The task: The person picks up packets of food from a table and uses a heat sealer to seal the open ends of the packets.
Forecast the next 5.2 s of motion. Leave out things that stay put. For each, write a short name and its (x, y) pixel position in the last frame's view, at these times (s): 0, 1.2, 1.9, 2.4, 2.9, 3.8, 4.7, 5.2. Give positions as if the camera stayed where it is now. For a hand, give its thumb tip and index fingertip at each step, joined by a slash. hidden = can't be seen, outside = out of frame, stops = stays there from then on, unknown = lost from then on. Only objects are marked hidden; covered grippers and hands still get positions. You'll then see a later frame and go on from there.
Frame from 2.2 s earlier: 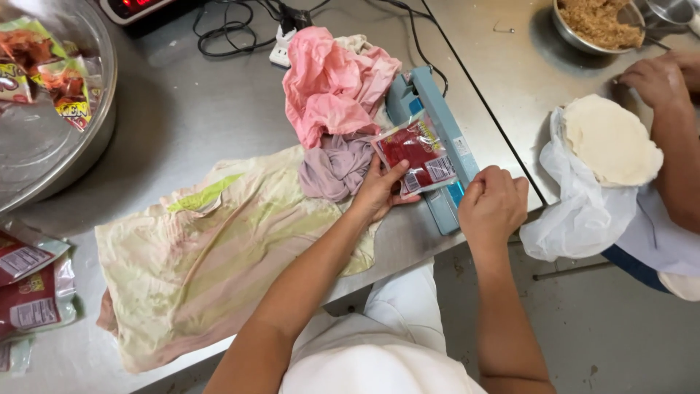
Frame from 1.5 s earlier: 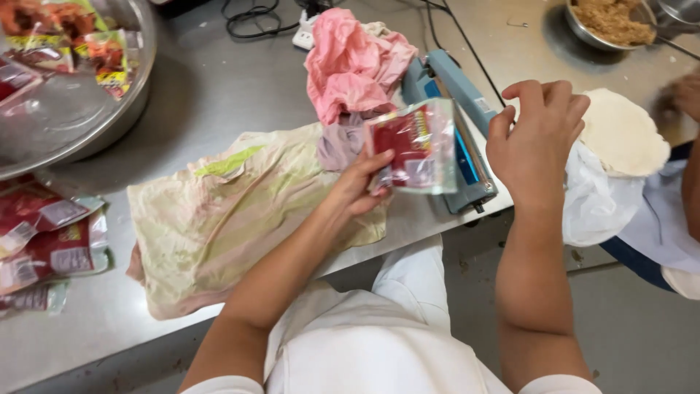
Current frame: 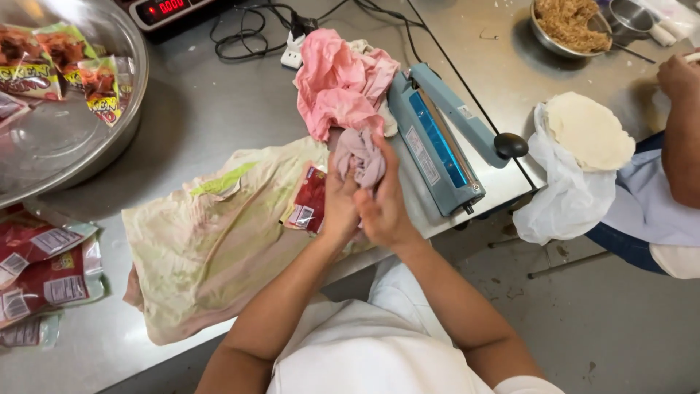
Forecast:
red chicken food packet: (311, 200) (319, 224) (323, 209) (314, 221) (323, 204) (317, 191) stops
light purple rag: (359, 159) (302, 189) (347, 181) (311, 185) (363, 198) (391, 205) stops
left hand: (348, 162)/(349, 149) (288, 222)/(284, 225) (289, 225)/(284, 232) (288, 222)/(284, 226) (293, 213)/(289, 219) (338, 221)/(336, 218) stops
right hand: (359, 192)/(375, 140) (310, 202)/(305, 189) (346, 191)/(345, 174) (310, 206)/(305, 193) (346, 221)/(353, 211) (371, 226)/(372, 209) (359, 245)/(348, 220) (372, 230)/(363, 209)

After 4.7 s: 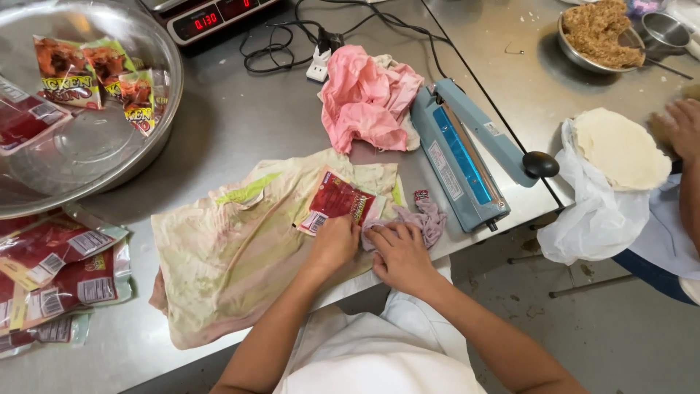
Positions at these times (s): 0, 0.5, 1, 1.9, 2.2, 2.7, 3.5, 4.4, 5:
red chicken food packet: (337, 205) (337, 204) (339, 203) (338, 208) (339, 205) (329, 205) (59, 276) stops
red chicken food packet: (139, 101) (139, 101) (139, 101) (139, 101) (139, 101) (139, 101) (149, 95) (183, 89) (352, 235)
light purple rag: (416, 222) (413, 219) (416, 227) (412, 222) (411, 221) (398, 216) (393, 215) (416, 175) (428, 204)
left hand: (357, 229)/(352, 233) (355, 232)/(354, 235) (355, 230)/(355, 235) (357, 250)/(354, 249) (359, 250)/(357, 253) (298, 216)/(297, 213) (134, 85)/(127, 84) (163, 126)/(171, 121) (355, 215)/(355, 217)
right hand: (378, 259)/(367, 233) (391, 245)/(383, 223) (375, 259)/(365, 234) (384, 244)/(370, 234) (384, 245)/(370, 230) (393, 208)/(398, 200) (389, 212)/(391, 202) (402, 190)/(407, 184) (372, 226)/(373, 224)

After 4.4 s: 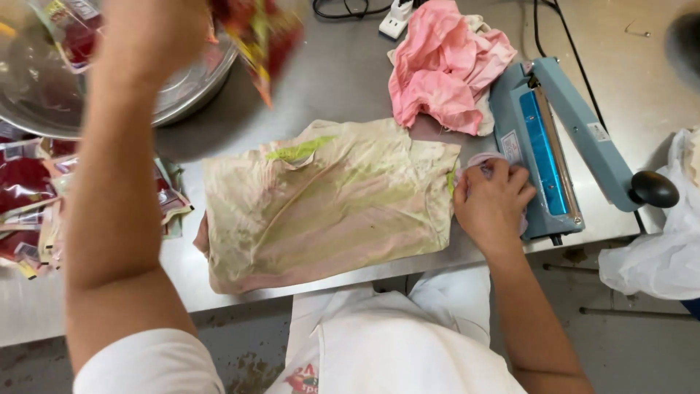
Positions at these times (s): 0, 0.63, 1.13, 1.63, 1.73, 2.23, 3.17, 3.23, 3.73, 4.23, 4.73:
red chicken food packet: (256, 42) (404, 227) (418, 221) (415, 214) (413, 216) (416, 216) (417, 212) (416, 212) (378, 230) (391, 225) (417, 231)
light purple rag: (487, 175) (494, 211) (494, 211) (494, 211) (494, 211) (494, 211) (504, 231) (487, 240) (390, 234) (414, 235) (456, 238)
left hand: (231, 80)/(239, 75) (412, 209)/(411, 212) (397, 221)/(396, 212) (376, 199)/(383, 200) (375, 201)/(380, 202) (379, 205)/(381, 200) (382, 196)/(381, 197) (381, 196)/(381, 198) (382, 208)/(374, 214) (387, 214)/(386, 217) (394, 218)/(394, 220)
right hand: (465, 188)/(472, 182) (426, 223)/(427, 221) (447, 212)/(444, 216) (460, 214)/(458, 225) (459, 217)/(459, 231) (453, 218)/(449, 233) (528, 234)/(506, 217) (516, 243)/(490, 227) (376, 244)/(365, 187) (411, 231)/(412, 213) (473, 227)/(462, 209)

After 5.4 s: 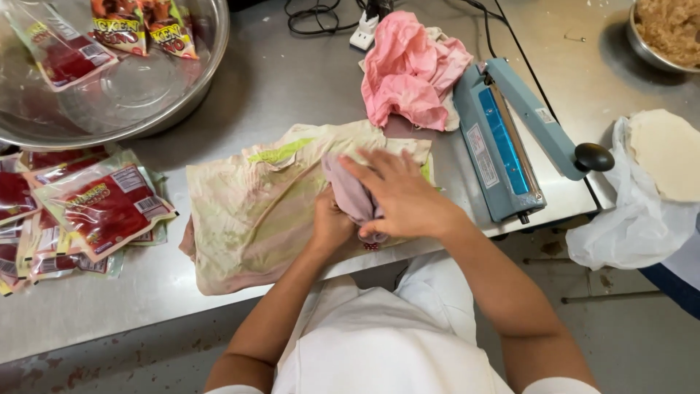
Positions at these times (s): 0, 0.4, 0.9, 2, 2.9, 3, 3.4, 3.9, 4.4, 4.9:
red chicken food packet: hidden hidden (395, 206) (392, 213) (479, 215) (493, 199) (482, 145) (481, 145) (478, 146) (480, 154)
light purple rag: (352, 193) (381, 212) (437, 137) (395, 152) stops
left hand: (366, 202)/(361, 199) (361, 199)/(364, 208) (362, 196)/(362, 197) (360, 203)/(361, 202) (451, 212)/(460, 199) (469, 200)/(475, 188) (473, 149)/(461, 140) (472, 152)/(460, 138) (471, 152)/(461, 138) (474, 161)/(461, 147)
right hand: (362, 235)/(348, 160) (391, 212)/(384, 189) (440, 186)/(447, 119) (413, 203)/(414, 176) (526, 198)/(523, 203) (542, 186)/(538, 193) (540, 147)/(535, 145) (559, 161)/(561, 148) (553, 177)/(554, 168) (559, 189)/(559, 181)

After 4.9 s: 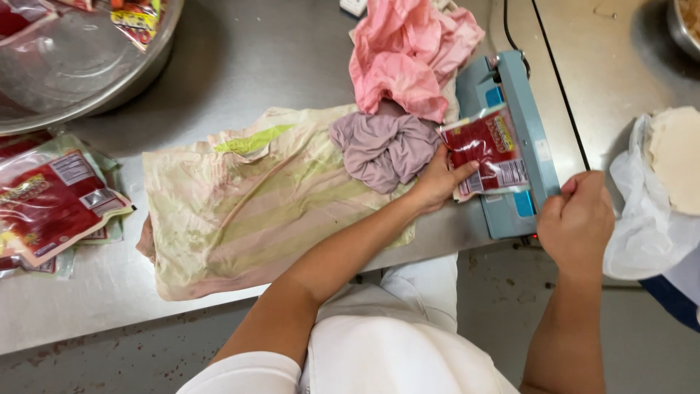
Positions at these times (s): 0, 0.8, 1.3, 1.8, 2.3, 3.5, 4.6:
red chicken food packet: (485, 152) (485, 150) (485, 146) (470, 164) (345, 196) (364, 200) (362, 192)
light purple rag: (384, 149) (384, 149) (384, 149) (384, 149) (414, 135) (427, 189) (440, 185)
left hand: (477, 161)/(464, 141) (477, 163)/(465, 143) (475, 154)/(462, 135) (452, 164)/(449, 147) (324, 207)/(321, 160) (317, 198)/(315, 199) (318, 199)/(314, 201)
right hand: (569, 204)/(571, 195) (571, 204)/(579, 194) (568, 190)/(575, 181) (611, 158)/(613, 141) (428, 136)/(429, 126) (414, 216)/(415, 193) (390, 205)/(402, 177)

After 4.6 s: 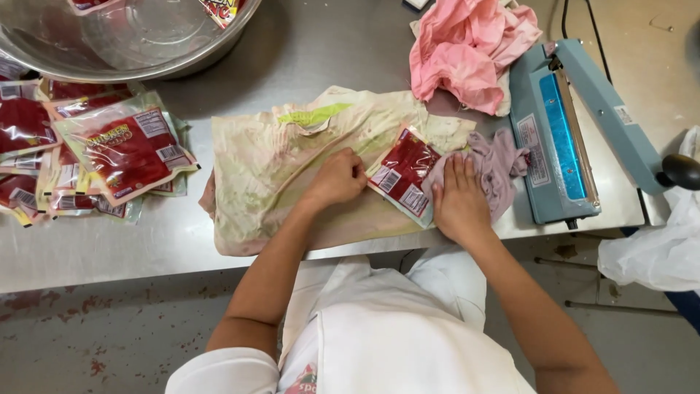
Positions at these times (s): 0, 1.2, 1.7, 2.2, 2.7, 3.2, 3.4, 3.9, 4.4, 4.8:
red chicken food packet: (407, 174) (409, 164) (406, 161) (405, 156) (406, 155) (403, 158) (403, 154) (402, 163) (401, 160) (406, 156)
light purple rag: (487, 170) (456, 183) (487, 169) (498, 178) (497, 179) (494, 182) (495, 179) (498, 175) (496, 167) (487, 182)
left hand: (365, 176)/(359, 179) (368, 172)/(361, 176) (360, 149)/(354, 144) (404, 203)/(406, 197) (420, 196)/(415, 196) (420, 190)/(415, 197) (419, 189)/(414, 194) (414, 214)/(409, 202) (408, 213)/(411, 216) (408, 214)/(408, 217)
right hand: (432, 189)/(446, 163) (402, 218)/(396, 192) (439, 214)/(435, 191) (481, 207)/(488, 183) (451, 209)/(449, 189) (442, 212)/(438, 189) (439, 212)/(430, 190) (449, 198)/(440, 179) (454, 190)/(442, 172) (435, 217)/(428, 205)

